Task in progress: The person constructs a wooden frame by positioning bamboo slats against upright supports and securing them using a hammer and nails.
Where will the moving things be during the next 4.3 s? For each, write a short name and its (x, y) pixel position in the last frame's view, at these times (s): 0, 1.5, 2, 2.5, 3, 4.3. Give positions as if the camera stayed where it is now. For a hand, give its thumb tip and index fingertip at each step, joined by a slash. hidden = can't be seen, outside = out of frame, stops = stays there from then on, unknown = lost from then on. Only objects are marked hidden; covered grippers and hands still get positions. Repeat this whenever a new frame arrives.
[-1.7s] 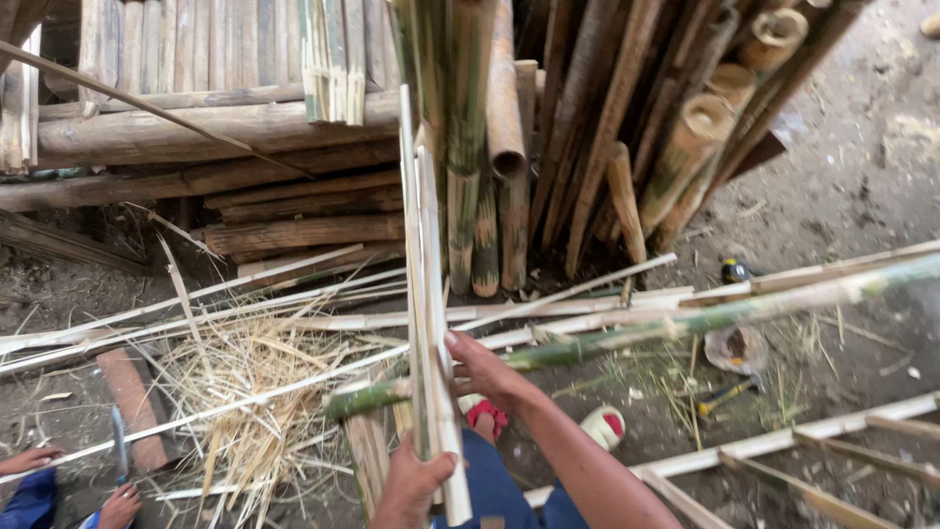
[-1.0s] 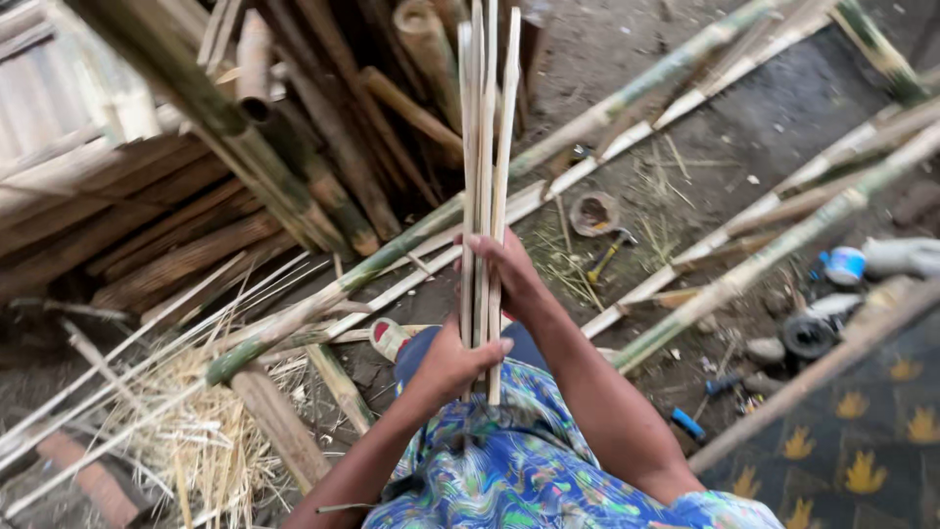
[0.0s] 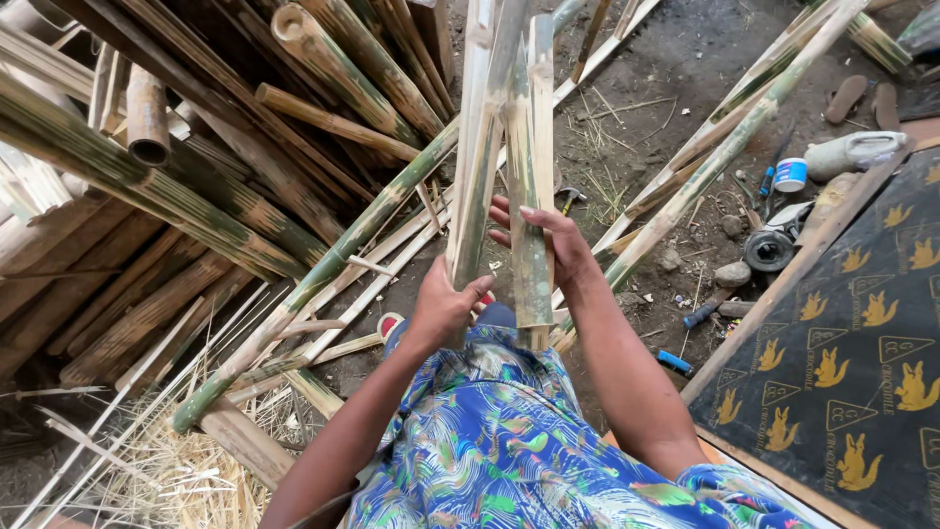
bundle of bamboo slats: (505, 162) (594, 119) (589, 146) (606, 158) stops
claw hammer with yellow and black handle: (567, 203) (567, 203) (567, 203) (567, 203) (562, 213) (601, 176)
left hand: (488, 280)/(472, 260) (578, 194)/(573, 188) (567, 191)/(564, 186) (575, 193)/(575, 194) (575, 194)/(576, 191) (604, 160)/(600, 161)
right hand: (527, 213)/(502, 201) (581, 153)/(574, 154) (583, 172)/(574, 176) (595, 206)/(596, 211) (546, 235)/(558, 232) (582, 214)/(575, 218)

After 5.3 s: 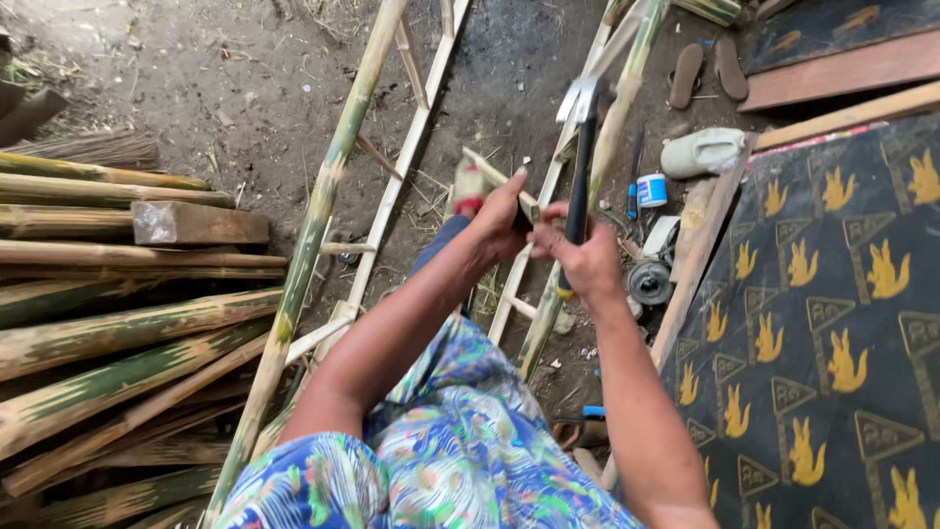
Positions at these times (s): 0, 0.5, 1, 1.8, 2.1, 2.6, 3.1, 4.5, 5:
single bamboo slat: (502, 182) outside outside outside outside outside outside outside outside
claw hammer with yellow and black handle: (579, 176) outside outside outside outside outside outside outside outside
left hand: (522, 169)/(544, 197) outside outside outside outside outside outside outside outside
right hand: (540, 227)/(544, 213) outside outside outside outside outside outside outside outside

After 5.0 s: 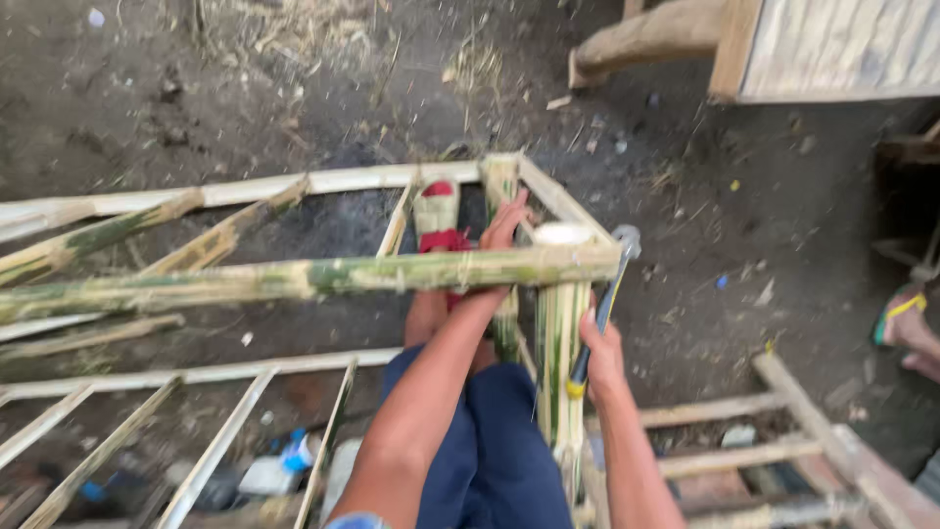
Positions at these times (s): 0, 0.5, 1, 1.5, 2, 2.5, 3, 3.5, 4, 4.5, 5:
single bamboo slat: (514, 217) (507, 213) (505, 219) (514, 207) (510, 220) (497, 226) (510, 218) stops
claw hammer with yellow and black handle: (604, 306) (595, 310) (601, 313) (602, 300) (602, 309) (605, 308) (610, 298) (613, 295) (608, 299) (609, 300) (633, 358)
left hand: (540, 232)/(526, 214) (517, 200)/(520, 204) (518, 230)/(518, 230) (518, 200)/(521, 200) (517, 210)/(518, 207) (487, 200)/(496, 204) (504, 202)/(511, 201) (491, 211)/(501, 211) (448, 352)/(453, 345) (423, 382)/(422, 373) (424, 401)/(418, 388)
right hand: (588, 310)/(582, 293) (582, 314)/(575, 300) (583, 322)/(581, 307) (588, 310)/(585, 296) (588, 312)/(585, 298) (587, 309)/(581, 295) (575, 304)/(591, 288) (573, 302)/(591, 286) (573, 301)/(588, 288) (575, 303)/(588, 288) (604, 391)/(622, 370)

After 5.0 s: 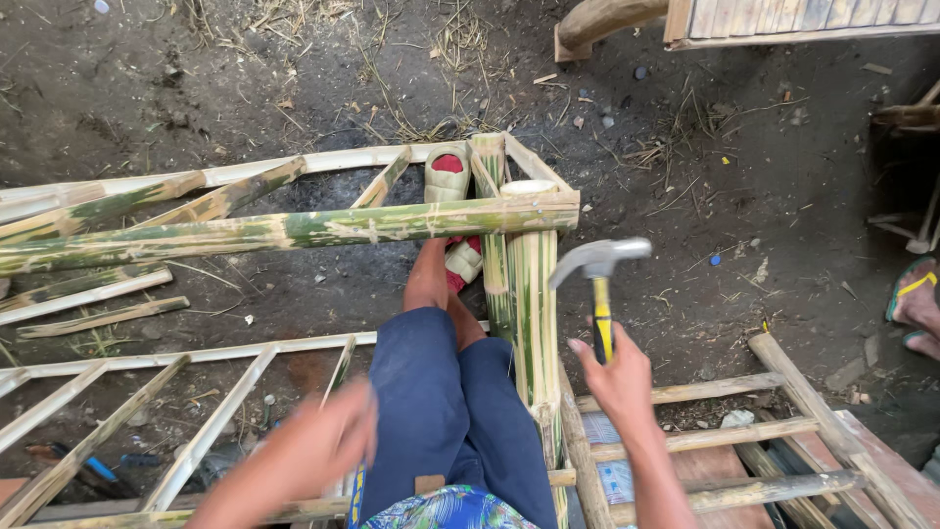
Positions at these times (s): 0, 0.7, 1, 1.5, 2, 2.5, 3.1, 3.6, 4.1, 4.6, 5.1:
claw hammer with yellow and black handle: (601, 309) (568, 298) (562, 287) (556, 285) (604, 240) (572, 200) (578, 249) (371, 308) (210, 313) (61, 267) outside
round plastic tub of nails: outside outside outside outside outside outside outside outside outside outside (57, 260)
left hand: (391, 336)/(388, 328) (504, 186)/(487, 201) (505, 184)/(489, 201) (503, 181)/(487, 199) (506, 175)/(491, 197) (505, 174)/(487, 193) (462, 128)/(466, 140) (230, 306)/(242, 289) outside outside (91, 269)/(98, 270)
right hand: (573, 341)/(591, 322) (580, 324)/(560, 285) (579, 312)/(560, 274) (574, 311)/(554, 274) (595, 260)/(589, 226) (583, 217)/(575, 205) (581, 281)/(577, 254) (382, 343)/(381, 318) (202, 323)/(217, 311) (64, 275)/(81, 273) outside/(2, 260)

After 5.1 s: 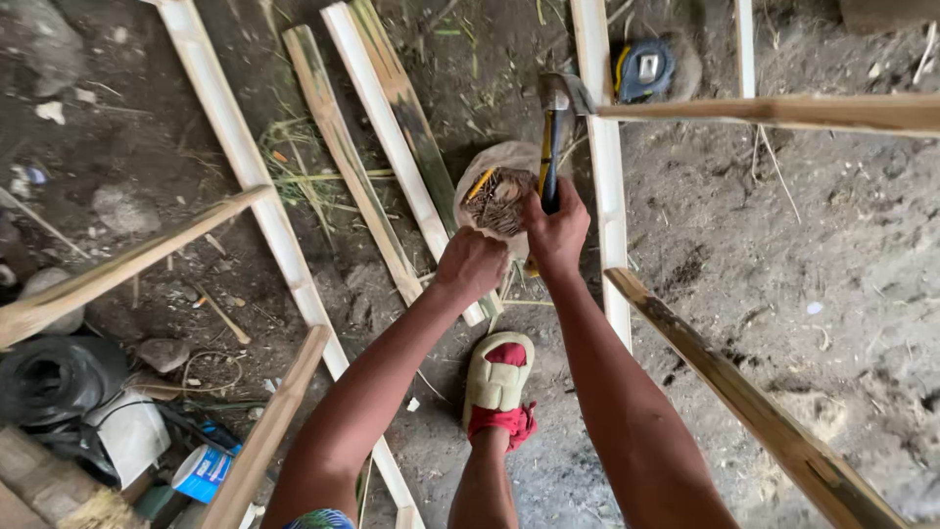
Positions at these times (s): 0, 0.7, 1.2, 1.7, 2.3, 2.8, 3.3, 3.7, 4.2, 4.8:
claw hammer with yellow and black handle: (551, 162) (590, 249) (600, 280) (606, 362) outside outside outside outside outside outside
round plastic tub of nails: (499, 194) (505, 214) (505, 214) (505, 214) (505, 214) (505, 214) (505, 214) hidden hidden hidden
small metal nails: hidden hidden hidden (509, 246) outside outside outside outside outside outside
left hand: (488, 243)/(487, 251) (522, 201)/(522, 193) (501, 200)/(509, 193) (516, 226)/(524, 226) outside outside outside outside outside outside
right hand: (533, 187)/(538, 196) (568, 268)/(570, 270) (576, 306)/(577, 304) (583, 381)/(582, 376) outside outside outside outside outside outside

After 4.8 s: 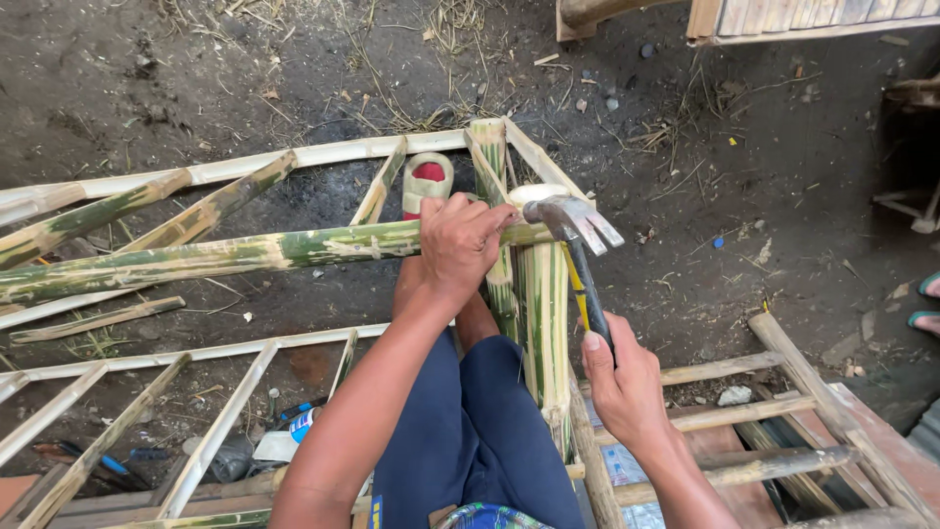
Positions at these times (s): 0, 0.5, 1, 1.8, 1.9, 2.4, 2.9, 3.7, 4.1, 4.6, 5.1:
claw hammer with yellow and black handle: (585, 291) (581, 296) (603, 293) (602, 337) (587, 342) (583, 300) (583, 303) (586, 298) (578, 298) (594, 287) (576, 290)
small metal nails: (508, 216) (489, 236) hidden hidden hidden hidden hidden hidden hidden hidden hidden
left hand: (505, 217)/(511, 211) (500, 215)/(513, 209) (514, 241)/(502, 198) (489, 251)/(491, 199) (483, 254)/(499, 196) (487, 256)/(501, 196) (490, 252)/(501, 194) (504, 249)/(470, 214) stops
right hand: (592, 336)/(589, 319) (586, 343)/(594, 330) (604, 338)/(609, 336) (600, 359)/(604, 337) (606, 376)/(611, 333) (625, 326)/(592, 287) (627, 327)/(590, 285) (587, 332)/(600, 326) (575, 334)/(587, 332) (587, 319)/(596, 318) (589, 324)/(598, 314)

